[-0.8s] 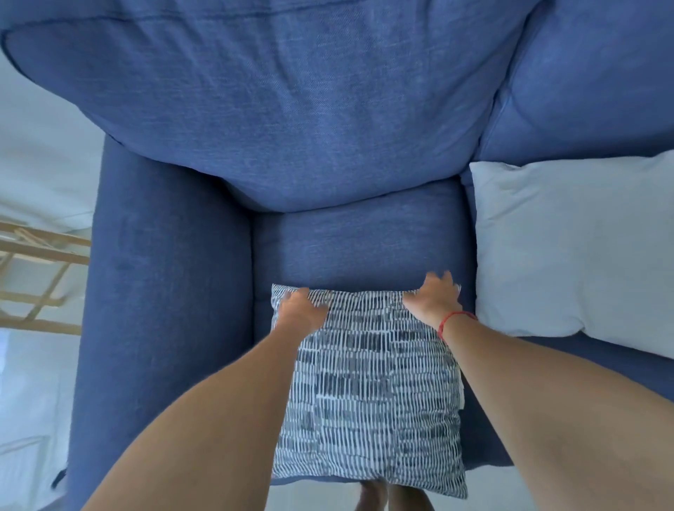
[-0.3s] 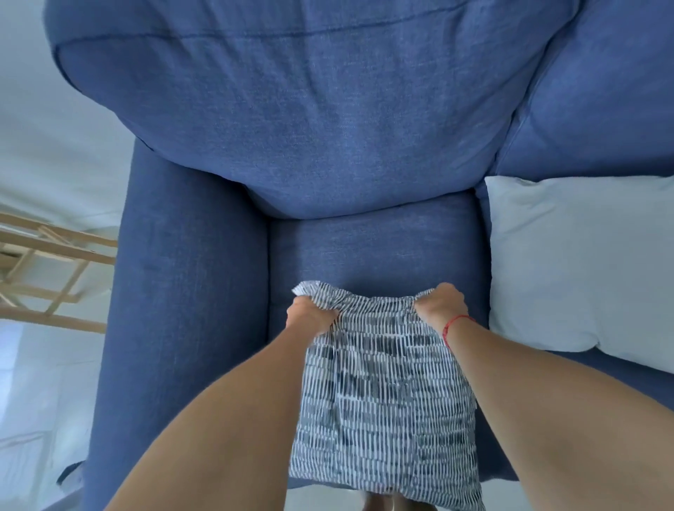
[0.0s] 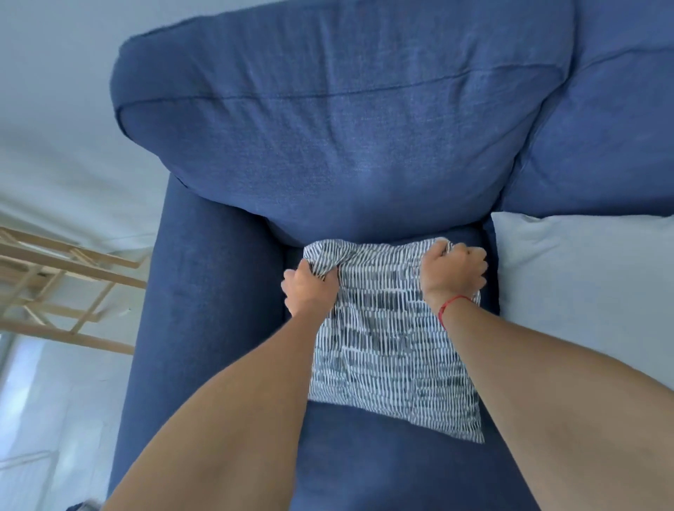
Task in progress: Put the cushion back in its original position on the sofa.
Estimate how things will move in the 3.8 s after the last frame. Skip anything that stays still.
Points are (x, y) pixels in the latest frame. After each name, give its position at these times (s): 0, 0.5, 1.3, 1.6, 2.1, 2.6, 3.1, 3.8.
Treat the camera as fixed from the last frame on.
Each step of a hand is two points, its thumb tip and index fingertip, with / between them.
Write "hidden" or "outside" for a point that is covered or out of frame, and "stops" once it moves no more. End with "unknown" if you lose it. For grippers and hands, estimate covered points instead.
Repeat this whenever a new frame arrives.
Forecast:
black-and-white patterned cushion: (390, 333) (386, 316) (355, 236) (346, 227) (349, 229) (372, 216) (377, 219) (372, 227)
left hand: (332, 267)/(316, 273) (330, 273)/(318, 283) (310, 213)/(293, 234) (303, 207)/(284, 224) (330, 246)/(290, 233) (332, 233)/(309, 210) (345, 229)/(297, 206) (328, 253)/(310, 267)
right hand: (448, 241)/(455, 254) (427, 249)/(474, 276) (401, 160)/(418, 175) (389, 145)/(403, 154) (382, 198)/(413, 203) (431, 184)/(473, 192) (429, 179)/(470, 188) (411, 206)/(458, 193)

